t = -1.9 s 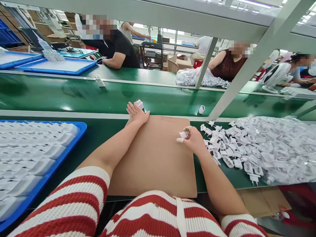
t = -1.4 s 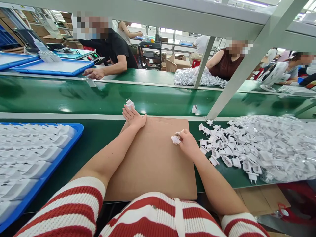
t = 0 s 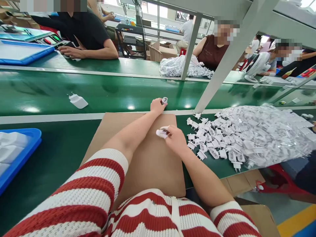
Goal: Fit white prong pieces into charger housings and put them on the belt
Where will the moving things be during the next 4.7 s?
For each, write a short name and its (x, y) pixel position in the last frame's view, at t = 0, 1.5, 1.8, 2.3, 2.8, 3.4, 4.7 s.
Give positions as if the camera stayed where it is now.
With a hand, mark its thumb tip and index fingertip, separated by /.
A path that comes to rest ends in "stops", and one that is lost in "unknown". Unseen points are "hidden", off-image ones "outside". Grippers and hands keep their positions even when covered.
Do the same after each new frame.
white charger housing: (164, 101) (144, 140) (143, 140) (143, 140) (142, 141) (138, 137) (132, 145)
white prong piece: (161, 133) (149, 138) (149, 138) (150, 138) (151, 138) (148, 131) (139, 140)
left hand: (167, 104)/(164, 102) (160, 142)/(157, 141) (159, 142)/(156, 142) (159, 142)/(157, 141) (159, 142)/(158, 140) (155, 138)/(156, 135) (140, 135)/(149, 146)
right hand: (162, 135)/(159, 132) (163, 139)/(156, 136) (163, 138)/(157, 138) (164, 138)/(159, 140) (163, 140)/(159, 140) (156, 139)/(157, 124) (156, 149)/(155, 136)

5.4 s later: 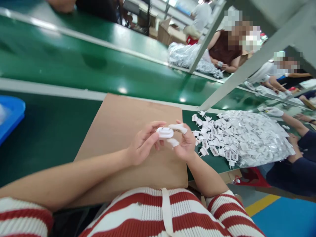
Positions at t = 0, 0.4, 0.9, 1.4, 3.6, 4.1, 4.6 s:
white charger housing: (164, 134) (163, 124) (139, 83) (62, 74) stops
white prong piece: (165, 131) (161, 121) (136, 79) (54, 66) stops
left hand: (158, 134)/(165, 126) (159, 128)/(156, 124) (138, 87)/(133, 84) (151, 100)/(148, 97) (159, 119)/(156, 124) (159, 120)/(156, 122) (158, 121)/(154, 122)
right hand: (169, 139)/(170, 128) (163, 127)/(166, 115) (165, 124)/(161, 120) (167, 125)/(163, 120) (179, 185)/(176, 187) unknown

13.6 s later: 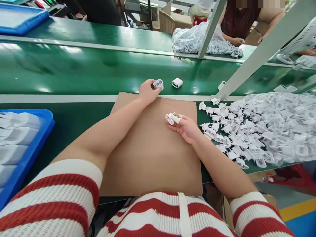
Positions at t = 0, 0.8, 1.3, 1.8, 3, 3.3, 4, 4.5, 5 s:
white charger housing: (158, 84) (160, 130) (155, 131) (128, 85) outside stops
white prong piece: (169, 118) (160, 129) (158, 130) (123, 81) outside stops
white charger housing: (177, 83) (177, 83) (177, 83) (177, 83) (171, 118) (173, 121) (173, 122) (168, 125) (168, 126)
white prong piece: hidden hidden hidden hidden (198, 124) (181, 123) (164, 124) (165, 126) (156, 128)
left hand: (160, 89)/(158, 86) (167, 134)/(164, 130) (166, 134)/(162, 132) (145, 94)/(140, 93) (172, 128)/(176, 115) (171, 130)/(173, 112) (173, 130)/(173, 123) (173, 134)/(173, 121) (175, 134)/(167, 129)
right hand: (171, 119)/(169, 116) (169, 128)/(162, 124) (168, 127)/(161, 126) (198, 119)/(196, 110) (205, 125)/(199, 118) (189, 126)/(191, 116) (176, 121)/(178, 116) (174, 124)/(177, 120) (174, 125)/(168, 120)

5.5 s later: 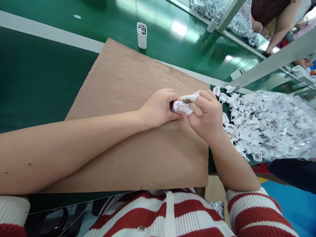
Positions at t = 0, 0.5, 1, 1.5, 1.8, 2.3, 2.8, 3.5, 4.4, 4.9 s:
white charger housing: (174, 107) (174, 107) (174, 108) (179, 111) (183, 113) (175, 43) (164, 43) stops
white prong piece: (179, 105) (178, 107) (178, 109) (185, 108) (189, 108) (178, 34) (165, 30) stops
white charger housing: (142, 36) (142, 36) (142, 36) (142, 36) (135, 40) (126, 44) (152, 58) (151, 76) (182, 123) (181, 121)
white charger housing: (236, 74) (236, 74) (236, 74) (236, 74) (236, 74) (236, 74) (236, 74) (171, 82) stops
white charger housing: (239, 71) (239, 71) (239, 71) (239, 71) (239, 71) (239, 71) (207, 79) (172, 89) (185, 90) (185, 90)
white prong piece: hidden hidden hidden hidden hidden hidden hidden hidden (210, 108) (189, 114)
left hand: (185, 116)/(172, 112) (184, 116)/(172, 112) (185, 117)/(173, 112) (180, 118)/(176, 107) (115, 27)/outside (130, 53)/(127, 47) (153, 70)/(150, 68) (161, 85)/(155, 76) (180, 126)/(180, 119) (182, 128)/(179, 119)
right hand: (187, 106)/(182, 101) (187, 107)/(181, 102) (186, 106)/(183, 105) (190, 107)/(185, 109) (188, 116)/(179, 100) (170, 53)/(173, 38) (196, 65)/(213, 50) (168, 89)/(171, 87) (206, 110)/(209, 100) (191, 115)/(193, 109)

